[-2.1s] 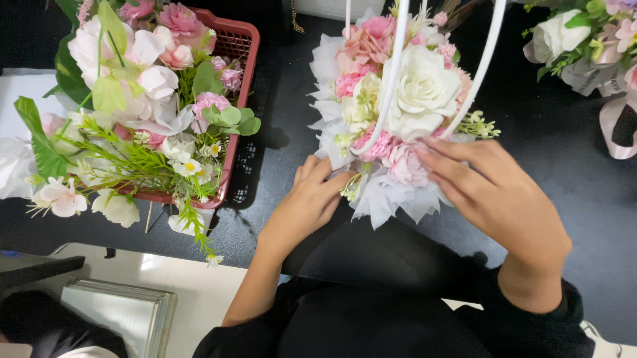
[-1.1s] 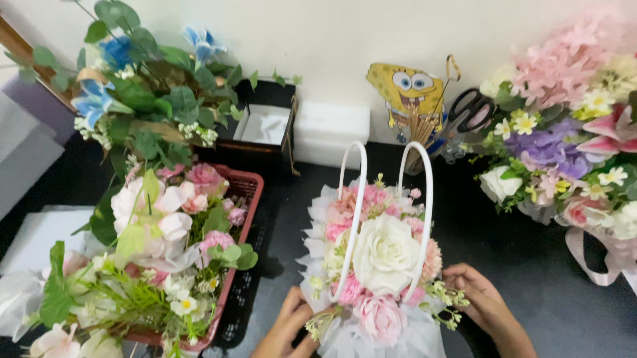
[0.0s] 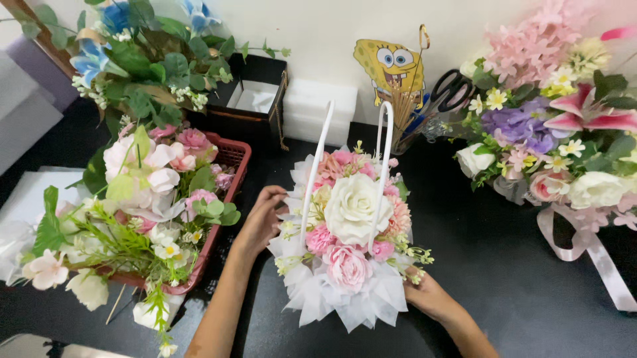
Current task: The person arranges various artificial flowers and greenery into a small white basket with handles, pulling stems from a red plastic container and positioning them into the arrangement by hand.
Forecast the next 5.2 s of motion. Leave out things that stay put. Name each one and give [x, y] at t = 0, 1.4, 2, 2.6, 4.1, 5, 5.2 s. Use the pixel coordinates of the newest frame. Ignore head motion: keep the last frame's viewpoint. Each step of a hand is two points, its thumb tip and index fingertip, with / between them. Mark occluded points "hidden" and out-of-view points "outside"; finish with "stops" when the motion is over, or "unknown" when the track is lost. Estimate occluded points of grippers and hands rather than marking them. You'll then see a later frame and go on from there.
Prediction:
white flower basket with handles: [348, 229] [335, 213] [342, 220] [338, 213] stops
peach pompom flower with wire stem: [397, 216] [397, 216] [373, 252] [372, 259] [554, 352] [464, 242] [462, 241]
left hand: [279, 197]/[283, 192] [310, 183]/[319, 162] [307, 172]/[316, 155] [318, 244]/[333, 245] [351, 242]/[372, 240] [345, 248]/[370, 233] [345, 248]/[370, 236]
right hand: [390, 290]/[381, 273] [304, 304]/[295, 259] [373, 263]/[369, 231] [367, 266]/[354, 237] [543, 308]/[541, 307] [423, 259]/[414, 238] [418, 255]/[401, 241]

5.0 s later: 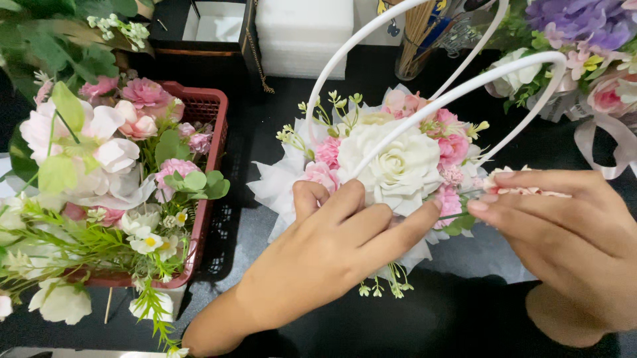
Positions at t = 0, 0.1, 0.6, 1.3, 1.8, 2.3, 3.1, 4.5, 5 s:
peach pompom flower with wire stem: [527, 187] [530, 187] [508, 207] [563, 238] [581, 246] [601, 269] [582, 274] [479, 296] [437, 327]
left hand: [393, 225]/[433, 203] [392, 225]/[433, 207] [380, 231]/[425, 215] [377, 260]/[397, 220] [375, 259]/[385, 242] [376, 263]/[386, 243] [358, 252]/[378, 226] [356, 256]/[369, 236] [358, 260]/[365, 246]
right hand: [503, 226]/[488, 200] [506, 227]/[474, 207] [472, 234]/[472, 202] [506, 235]/[513, 212] [529, 222]/[536, 199] [545, 239]/[559, 221] [536, 261]/[535, 236] [463, 268]/[440, 245] [429, 292]/[418, 277]

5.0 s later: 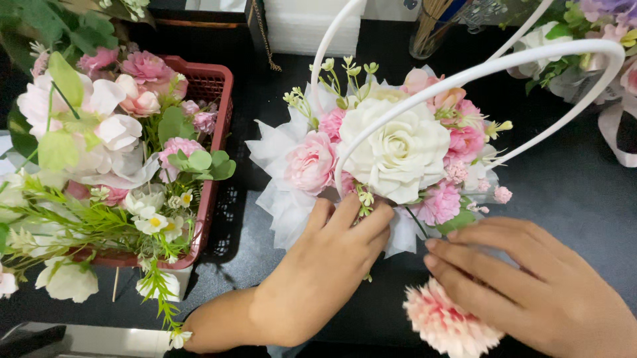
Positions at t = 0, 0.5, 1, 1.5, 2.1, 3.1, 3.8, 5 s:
peach pompom flower with wire stem: [451, 317] [436, 266] [440, 272] [434, 265] [425, 239] [419, 210] [396, 219] [393, 204]
left hand: [367, 246]/[375, 232] [367, 245]/[372, 239] [365, 247]/[371, 241] [361, 250]/[368, 246] [337, 248]/[356, 229] [342, 167]/[375, 121] [338, 168]/[373, 119] [341, 163]/[366, 129]
right hand: [444, 281]/[433, 266] [443, 245]/[419, 226] [448, 249]/[423, 231] [441, 231]/[417, 224] [422, 207]/[409, 191] [412, 186]/[422, 183] [413, 183]/[409, 180] [417, 189]/[406, 181]

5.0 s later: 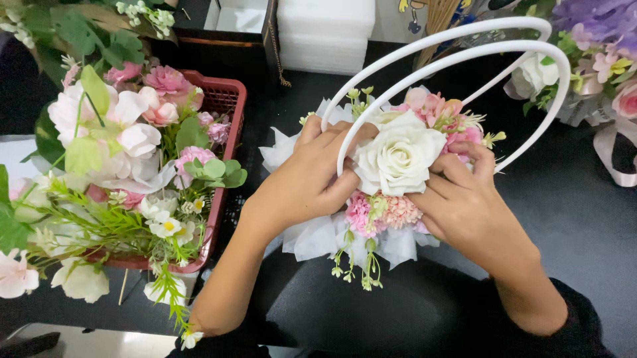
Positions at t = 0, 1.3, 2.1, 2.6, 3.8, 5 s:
white flower basket with handles: [385, 171] [398, 175] stops
peach pompom flower with wire stem: [399, 210] [427, 221] stops
left hand: [351, 172]/[374, 141] [389, 202]/[411, 195] [385, 214]/[404, 208] [395, 226]/[418, 192] [356, 212]/[377, 192] [382, 209]/[397, 203]
right hand: [420, 199]/[410, 191] [448, 215]/[444, 201] [465, 212]/[456, 194] [486, 225]/[468, 191] [447, 210]/[434, 196] [459, 197]/[452, 187]

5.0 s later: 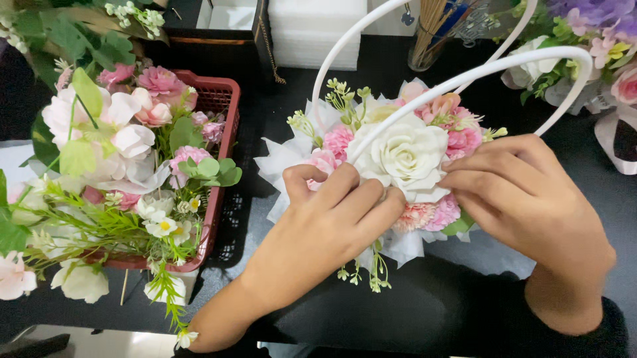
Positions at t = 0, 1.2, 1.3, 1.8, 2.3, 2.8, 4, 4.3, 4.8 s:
left hand: [372, 204]/[387, 197] [319, 174]/[327, 162] [321, 175]/[332, 164] [328, 178]/[335, 166] [399, 219]/[410, 208] [398, 211]/[428, 196] [398, 222]/[431, 195] [400, 223]/[429, 198] [427, 248]/[444, 192]
right hand: [452, 190]/[444, 180] [441, 180]/[435, 171] [450, 178]/[440, 169] [452, 170]/[442, 159] [453, 182]/[440, 173] [448, 176]/[444, 162] [455, 176]/[449, 162] [467, 171]/[453, 165] [457, 184]/[451, 171]

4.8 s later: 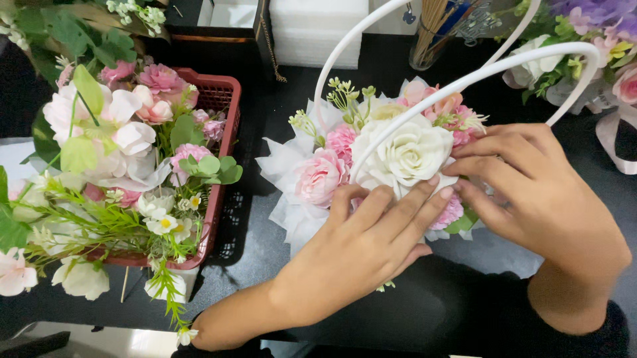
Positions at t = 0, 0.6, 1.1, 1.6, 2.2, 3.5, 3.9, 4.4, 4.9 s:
left hand: [427, 246]/[445, 190] [414, 223]/[449, 197] [402, 212]/[426, 180] [386, 202]/[404, 198] [379, 209]/[403, 191] [383, 201]/[398, 184] [378, 190]/[396, 193] [385, 196]/[394, 192] [383, 194]/[392, 191]
right hand: [458, 182]/[451, 169] [458, 169]/[447, 151] [459, 173]/[453, 158] [431, 190]/[437, 176] [427, 203]/[429, 187] [421, 230]/[424, 203] [425, 206]/[436, 193] [424, 209]/[423, 196] [428, 204]/[423, 193]

